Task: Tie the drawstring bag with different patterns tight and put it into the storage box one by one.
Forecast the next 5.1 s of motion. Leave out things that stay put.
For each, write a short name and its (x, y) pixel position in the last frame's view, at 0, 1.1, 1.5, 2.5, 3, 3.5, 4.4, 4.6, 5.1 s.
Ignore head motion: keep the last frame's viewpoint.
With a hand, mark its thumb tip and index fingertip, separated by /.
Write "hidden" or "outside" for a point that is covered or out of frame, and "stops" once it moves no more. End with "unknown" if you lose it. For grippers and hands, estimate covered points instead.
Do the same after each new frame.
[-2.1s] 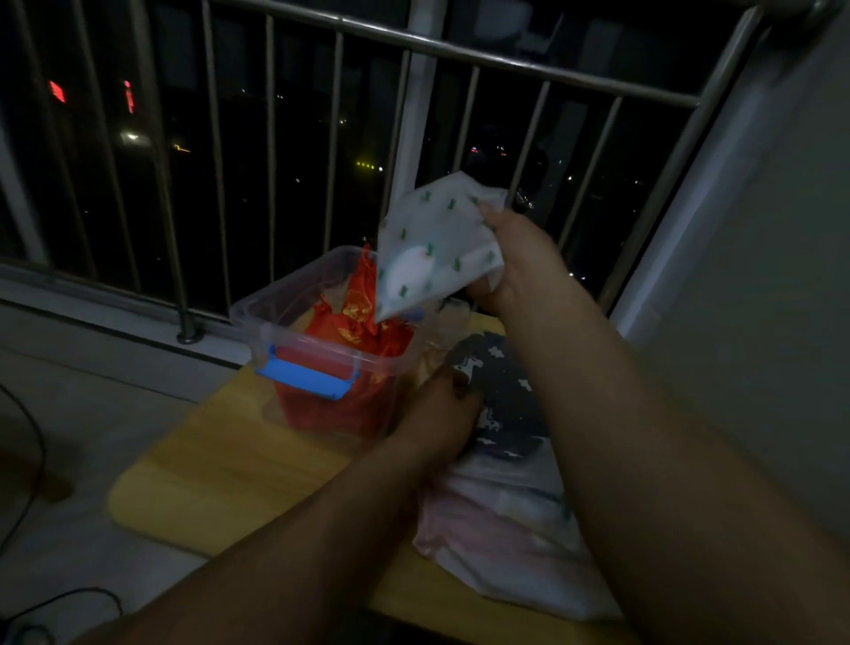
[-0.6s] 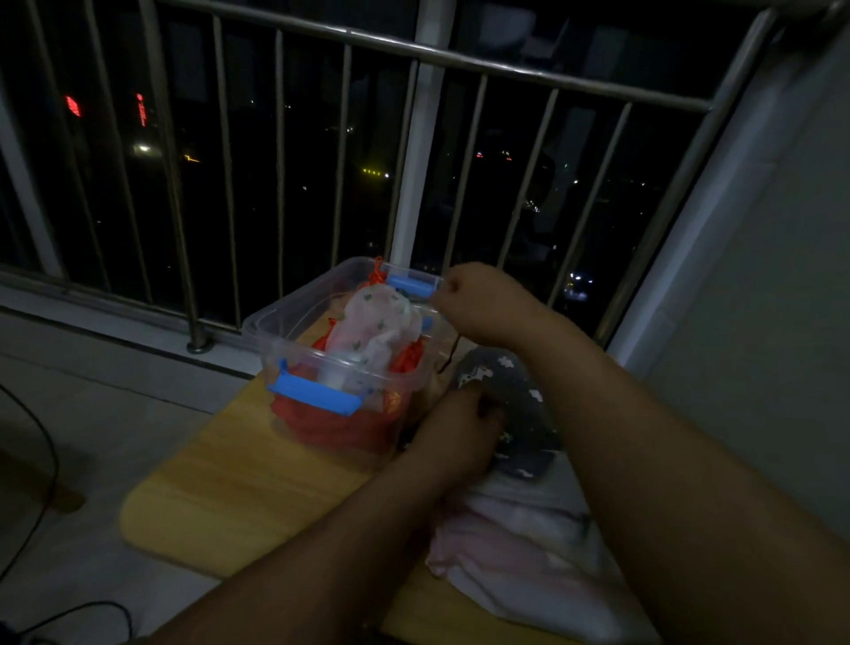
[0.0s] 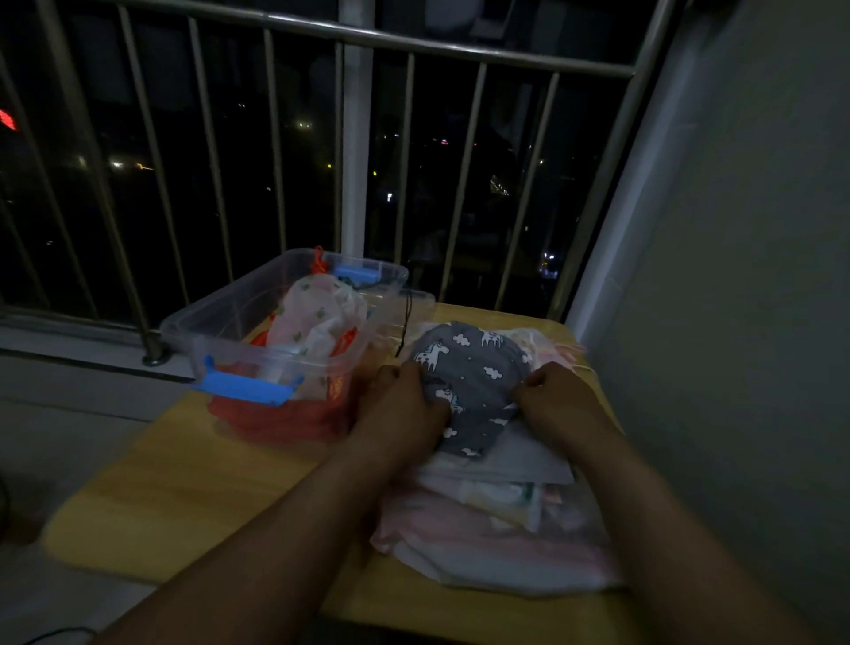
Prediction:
gray unicorn-print drawstring bag: (469, 386) (484, 397) (487, 431) (503, 453) (506, 468) (508, 478) (489, 485) (484, 486) (443, 527)
left hand: (447, 402)/(422, 378) (454, 397)/(455, 337) (452, 386)/(453, 391) (433, 338)/(463, 348) (418, 334)/(434, 344) (509, 373)/(503, 406) (477, 341)/(498, 353) (454, 339)/(481, 364) (455, 312)/(479, 317)
right hand: (521, 391)/(528, 413) (500, 394)/(501, 393) (531, 354)/(506, 363) (545, 348)/(523, 350) (578, 361)/(602, 375) (531, 334)/(515, 339) (484, 387)/(481, 390) (493, 377)/(487, 382) (454, 401)/(453, 425)

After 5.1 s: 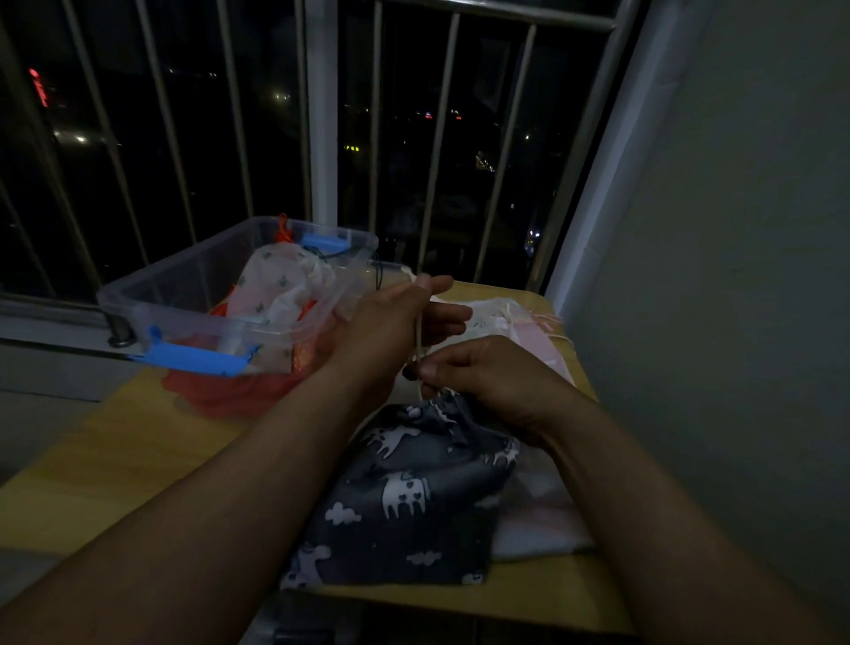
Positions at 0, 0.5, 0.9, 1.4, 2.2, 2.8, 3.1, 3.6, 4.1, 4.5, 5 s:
gray unicorn-print drawstring bag: (409, 495) (429, 487) (426, 482) (424, 486) (479, 509) (472, 510) (474, 506) (480, 489) (458, 420) (340, 200) (315, 278)
left hand: (421, 276)/(449, 282) (457, 324)/(451, 342) (455, 350)/(451, 372) (458, 364)/(458, 367) (459, 359)/(450, 367) (462, 348)/(452, 366) (455, 340)/(435, 365) (439, 343)/(423, 362) (438, 341)/(452, 344) (302, 142)/(317, 139) (288, 316)/(308, 291)
right hand: (420, 368)/(420, 392) (464, 350)/(461, 362) (463, 354)/(463, 348) (467, 357)/(464, 350) (465, 343)/(465, 345) (462, 337)/(458, 342) (476, 338)/(471, 346) (482, 335)/(480, 349) (487, 305)/(478, 306) (454, 293)/(437, 304) (439, 327)/(430, 339)

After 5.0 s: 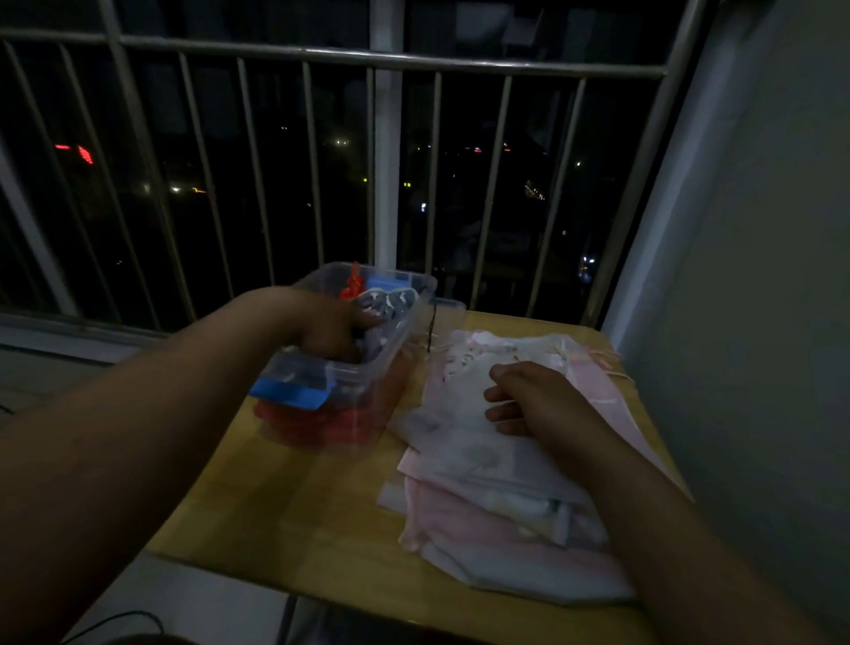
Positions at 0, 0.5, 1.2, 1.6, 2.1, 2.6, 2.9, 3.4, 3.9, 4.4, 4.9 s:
gray unicorn-print drawstring bag: (381, 319) (353, 352) (353, 337) stops
translucent drawstring bag with sachet: (462, 404) (462, 404) (462, 404) (462, 404) (506, 408) (502, 388) (512, 418) (512, 448) (520, 470) (525, 462) (523, 482)
left hand: (359, 355)/(375, 331) (405, 308)/(425, 272) (491, 414)/(457, 375) (485, 418)/(462, 371) (486, 415)/(458, 370) (501, 372)/(473, 337) (473, 370)/(484, 372) (488, 379)/(460, 347) (481, 363)/(500, 369) (461, 355)/(482, 360) (467, 361)/(482, 367)
right hand: (495, 367)/(487, 378) (511, 361)/(500, 371) (550, 388)/(563, 377) (551, 392)/(560, 393) (543, 385)/(540, 373) (562, 357)/(548, 364) (567, 361)/(560, 372) (563, 373)/(552, 364) (560, 364)/(540, 366) (583, 362)/(584, 376) (593, 368)/(616, 385)

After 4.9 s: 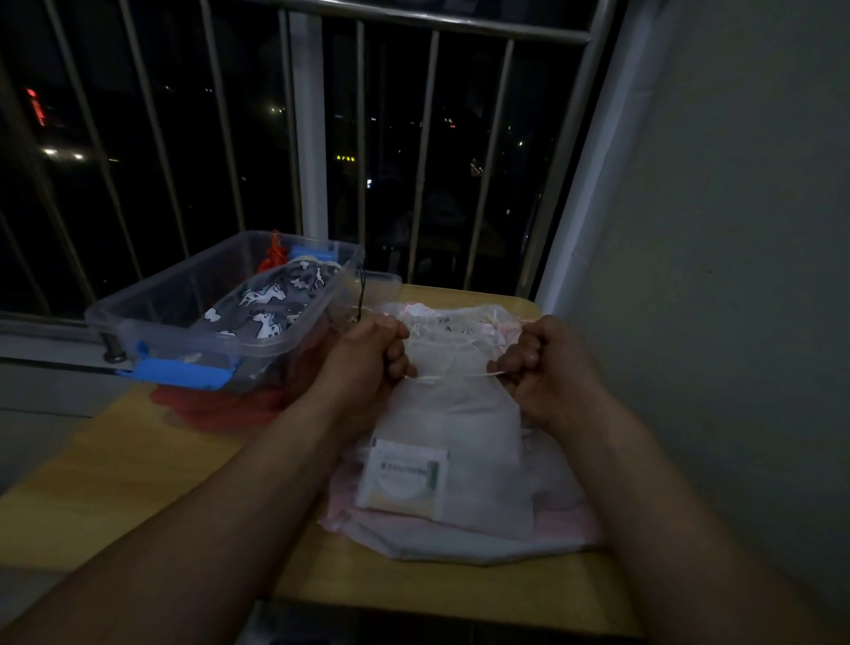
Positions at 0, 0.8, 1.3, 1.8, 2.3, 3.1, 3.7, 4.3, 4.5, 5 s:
translucent drawstring bag with sachet: (452, 450) (463, 452) (445, 453) (443, 476) (451, 478) (433, 470) (458, 475) (452, 480) (453, 483) (450, 457)
left hand: (394, 331)/(408, 336) (446, 343)/(439, 363) (419, 327)/(421, 347) (418, 295)/(431, 303) (447, 342)/(452, 337) (444, 375)/(441, 377) (444, 369)/(433, 387) (438, 371)/(427, 379) (444, 367)/(435, 380) (429, 349)/(416, 370)
right hand: (518, 333)/(538, 347) (458, 340)/(458, 348) (452, 354)/(447, 356) (426, 369)/(421, 386) (451, 363)/(445, 367) (447, 361)/(445, 359) (445, 358)/(435, 356) (442, 360)/(436, 361) (434, 361)/(427, 362) (455, 344)/(450, 347)

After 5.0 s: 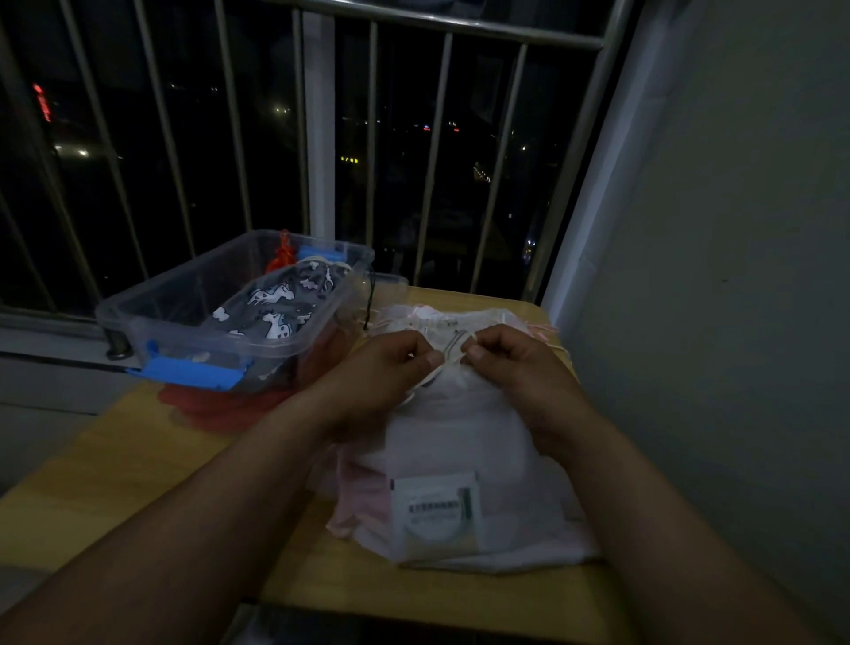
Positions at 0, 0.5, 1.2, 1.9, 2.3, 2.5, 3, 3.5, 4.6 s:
translucent drawstring bag with sachet: (462, 463) (481, 462) (479, 384) (327, 197) (279, 303) (279, 320) (269, 334) (264, 314) (264, 314)
translucent drawstring bag with ring card: hidden hidden (440, 411) (440, 411) (440, 411) (440, 411) (440, 411) (440, 411) (448, 443)
left hand: (440, 352)/(427, 374) (436, 369)/(424, 373) (442, 331)/(450, 367) (268, 206)/(299, 180) (301, 266)/(299, 236) (338, 280)/(338, 268) (301, 302)/(322, 298) (414, 297)/(435, 285) (405, 387)/(419, 361)
right hand: (467, 348)/(462, 351) (481, 353)/(480, 363) (501, 343)/(493, 339) (472, 291)/(439, 315) (459, 312)/(434, 335) (450, 316)/(426, 343) (457, 317)/(436, 342) (507, 340)/(500, 356) (484, 360)/(481, 342)

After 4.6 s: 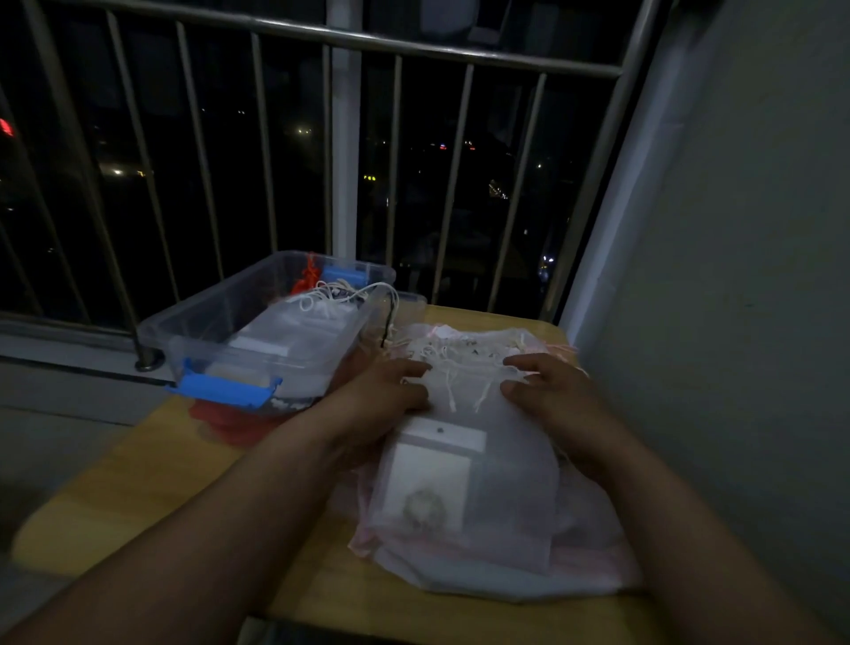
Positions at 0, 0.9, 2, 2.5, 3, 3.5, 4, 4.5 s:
translucent drawstring bag with ring card: (467, 465) (472, 465) (492, 492) (482, 499) (481, 506) (463, 545) (475, 533) (488, 522)
left hand: (425, 407)/(439, 381) (412, 357)/(440, 367) (498, 397)/(472, 428) (448, 362)/(447, 390) (443, 349)/(450, 383) (419, 304)/(449, 317) (469, 333)/(476, 351) (475, 403)/(457, 409)
right hand: (503, 381)/(500, 363) (530, 359)/(516, 367) (546, 310)/(532, 335) (482, 385)/(506, 380) (462, 386)/(457, 392) (457, 412)/(452, 421) (464, 398)/(459, 410) (475, 400)/(476, 399)

